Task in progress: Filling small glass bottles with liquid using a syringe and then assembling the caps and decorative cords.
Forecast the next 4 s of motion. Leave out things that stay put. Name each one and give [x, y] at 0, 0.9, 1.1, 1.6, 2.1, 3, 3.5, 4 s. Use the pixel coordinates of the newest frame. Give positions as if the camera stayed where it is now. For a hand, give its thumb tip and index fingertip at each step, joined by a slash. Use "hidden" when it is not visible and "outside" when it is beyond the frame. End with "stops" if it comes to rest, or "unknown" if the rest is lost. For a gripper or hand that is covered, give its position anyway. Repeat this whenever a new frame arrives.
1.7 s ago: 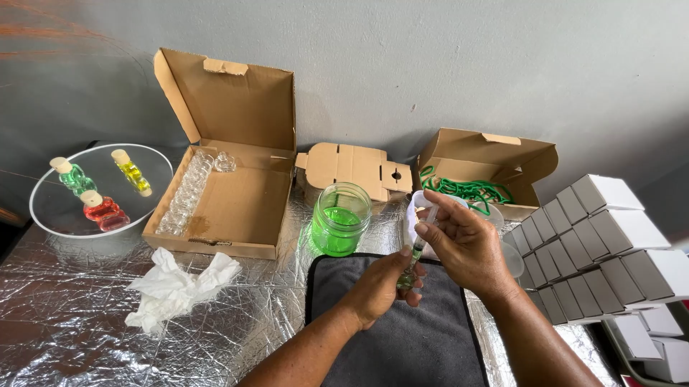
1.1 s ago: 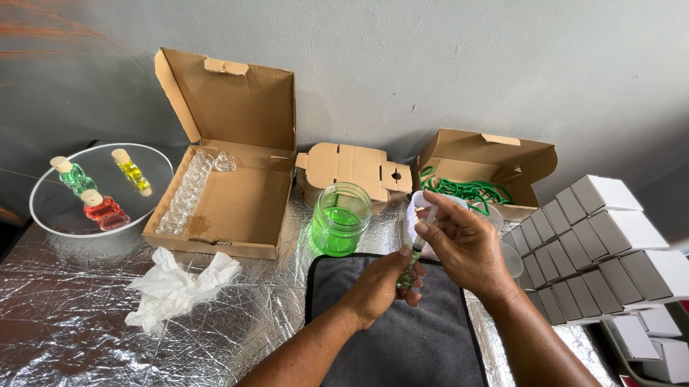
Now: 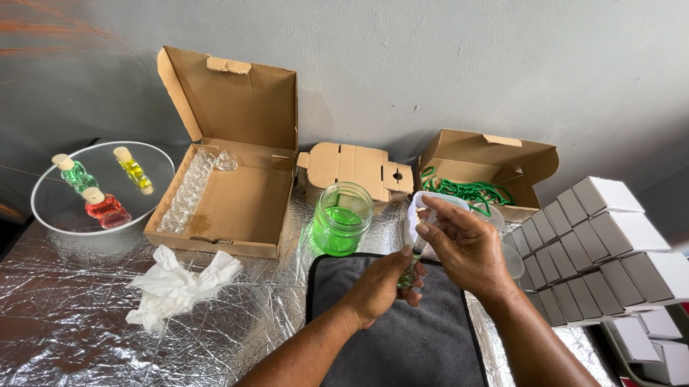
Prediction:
clear plastic syringe: [422, 238] [422, 239] [422, 239] [421, 239] [422, 244] [432, 267] [424, 187] [349, 186]
left hand: [407, 245]/[425, 273] [407, 244]/[424, 273] [407, 245]/[424, 273] [408, 244]/[425, 273] [409, 247]/[428, 261] [422, 290]/[421, 275] [415, 283]/[413, 273] [357, 188]/[339, 195]
right hand: [421, 227]/[423, 198] [421, 226]/[423, 201] [421, 226]/[423, 202] [421, 227]/[422, 204] [423, 232]/[423, 213] [431, 273]/[424, 254] [430, 191]/[429, 169] [352, 197]/[345, 173]

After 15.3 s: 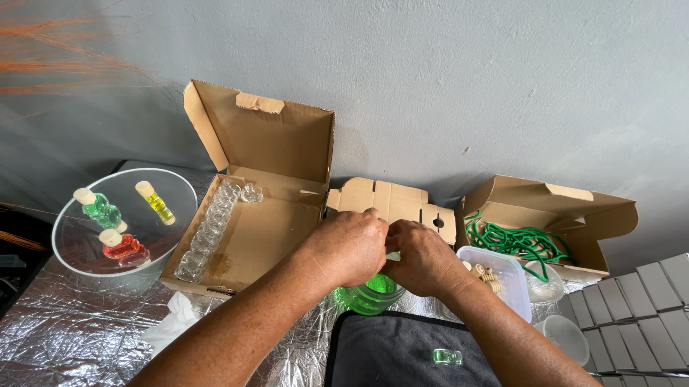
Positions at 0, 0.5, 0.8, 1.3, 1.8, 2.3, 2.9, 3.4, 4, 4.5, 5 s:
clear plastic syringe: [393, 256] [392, 256] [393, 256] [394, 256] [402, 252] [434, 264] [550, 335] [550, 335] [531, 341] [518, 335] [509, 334]
small glass bottle: [447, 357] [447, 357] [447, 357] [447, 357] [447, 357] [447, 357] [475, 370] [480, 363] [473, 361] [473, 361] [467, 369]
left hand: [376, 246]/[367, 243] [377, 246]/[368, 244] [377, 245]/[368, 244] [379, 244]/[369, 242] [385, 242]/[374, 238] outside/[432, 357] outside/[470, 365] [492, 380]/[500, 359] [485, 376]/[496, 356] [478, 375]/[497, 359] [467, 344]/[486, 350]
right hand: [377, 264]/[371, 256] [377, 264]/[372, 255] [377, 265]/[373, 256] [377, 265]/[374, 255] [380, 259]/[375, 252] [436, 262]/[427, 269] [570, 319]/[560, 327] [576, 315]/[566, 321] [551, 319]/[539, 324] [521, 329]/[540, 275] [510, 331]/[539, 271]

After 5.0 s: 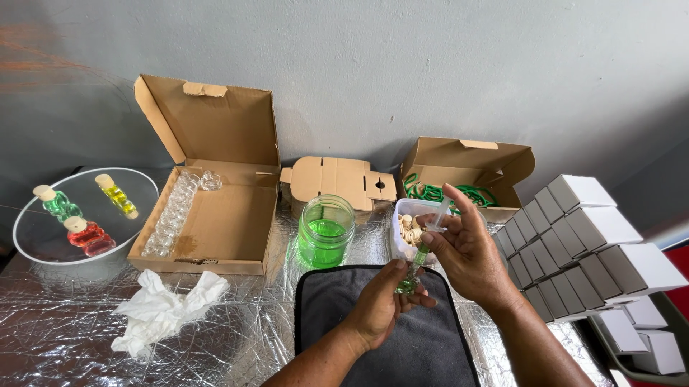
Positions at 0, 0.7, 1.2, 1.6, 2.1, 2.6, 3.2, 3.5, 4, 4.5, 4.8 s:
right hand: [427, 237]/[443, 187] [426, 237]/[436, 193] [427, 235]/[439, 192] [426, 235]/[436, 195] [427, 233]/[437, 193] [426, 233]/[434, 197] stops

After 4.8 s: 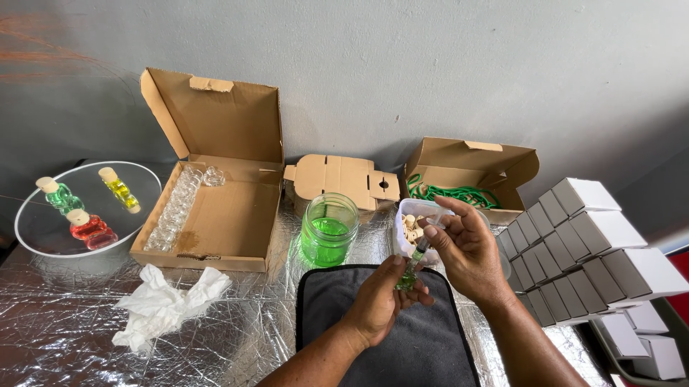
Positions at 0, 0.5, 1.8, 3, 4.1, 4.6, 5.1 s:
clear plastic syringe: [424, 241] [424, 243] [423, 242] [422, 242] [457, 240] [483, 210] [481, 218]
left hand: [400, 258]/[422, 255] [401, 258]/[421, 261] [399, 256]/[422, 255] [398, 256]/[420, 258] [426, 282]/[419, 269] [425, 300]/[422, 286] [424, 302]/[421, 287]
right hand: [429, 231]/[436, 201] [429, 233]/[435, 205] [430, 231]/[432, 207] [430, 228]/[432, 208] [458, 248]/[453, 230] [479, 208]/[483, 196] [492, 217]/[489, 216]

